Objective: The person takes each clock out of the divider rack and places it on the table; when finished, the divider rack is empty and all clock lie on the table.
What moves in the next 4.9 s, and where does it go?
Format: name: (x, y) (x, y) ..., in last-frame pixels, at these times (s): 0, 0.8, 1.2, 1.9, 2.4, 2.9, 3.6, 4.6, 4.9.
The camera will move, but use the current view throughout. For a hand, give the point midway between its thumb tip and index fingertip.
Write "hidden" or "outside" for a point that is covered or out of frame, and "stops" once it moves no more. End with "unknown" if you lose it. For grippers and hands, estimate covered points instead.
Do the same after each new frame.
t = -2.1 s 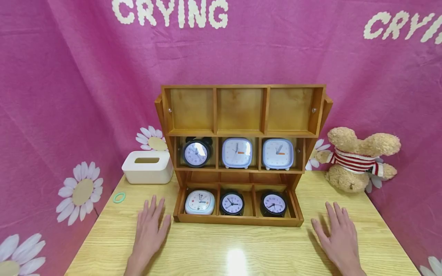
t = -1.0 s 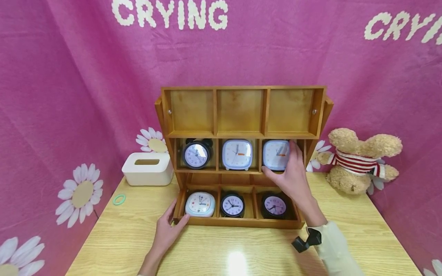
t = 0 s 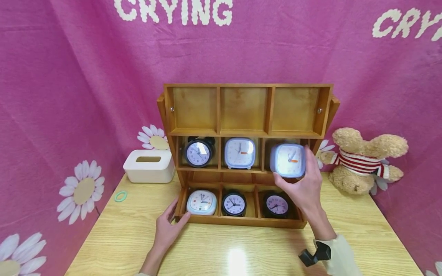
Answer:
blue square alarm clock: (289, 160) (314, 175) (332, 186) (316, 188) (314, 183) stops
right hand: (290, 159) (315, 173) (333, 184) (316, 186) (313, 181) (316, 179) (326, 170) (288, 167) (269, 163)

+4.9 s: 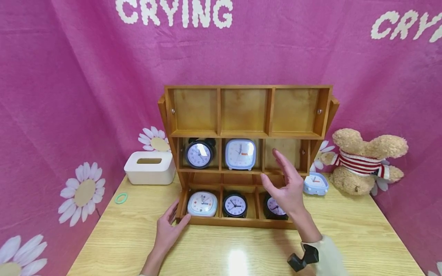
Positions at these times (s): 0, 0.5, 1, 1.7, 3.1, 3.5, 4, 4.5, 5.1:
blue square alarm clock: (240, 154) (240, 154) (240, 154) (239, 154) (238, 154) (238, 154) (239, 154) (241, 157) (255, 169)
right hand: (269, 163) (252, 158) (245, 154) (243, 153) (240, 152) (240, 152) (240, 151) (242, 156) (258, 168)

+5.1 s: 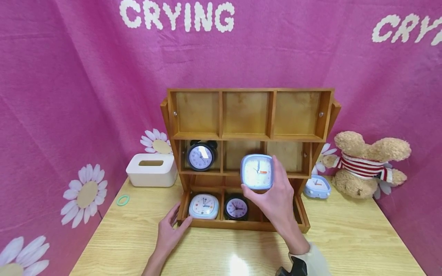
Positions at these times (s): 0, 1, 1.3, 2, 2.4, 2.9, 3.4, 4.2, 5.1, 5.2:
blue square alarm clock: (257, 172) (304, 203) (318, 209) (338, 215) (336, 215) stops
right hand: (260, 170) (305, 200) (319, 206) (339, 211) (337, 211) (336, 210) (339, 204) (298, 193) (241, 183) (236, 181)

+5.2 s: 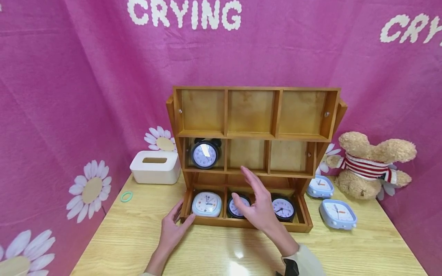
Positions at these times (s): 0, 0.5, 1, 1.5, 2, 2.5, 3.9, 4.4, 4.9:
black twin-bell alarm clock: (205, 154) (205, 154) (201, 155) (201, 155) (202, 155) (202, 155) (219, 167) (243, 178) (271, 187)
right hand: (240, 180) (217, 165) (207, 155) (204, 151) (205, 152) (204, 154) (220, 166) (243, 176) (271, 185)

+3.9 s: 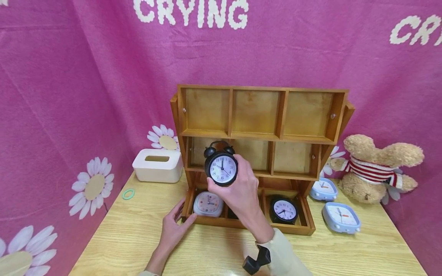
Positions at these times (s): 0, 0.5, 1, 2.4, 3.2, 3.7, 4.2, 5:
black twin-bell alarm clock: (222, 167) (246, 179) (274, 189) (382, 217) (389, 227) (385, 228) stops
right hand: (223, 166) (246, 177) (275, 186) (380, 211) (387, 222) (384, 224) (382, 224) (374, 209)

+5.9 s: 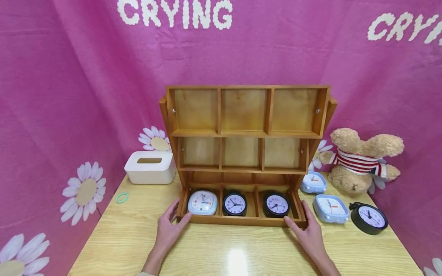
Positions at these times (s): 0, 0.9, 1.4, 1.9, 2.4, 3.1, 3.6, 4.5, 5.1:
left hand: (190, 203) (189, 202) (189, 202) (188, 202) (196, 196) (212, 203) (213, 200) (210, 195) (202, 194)

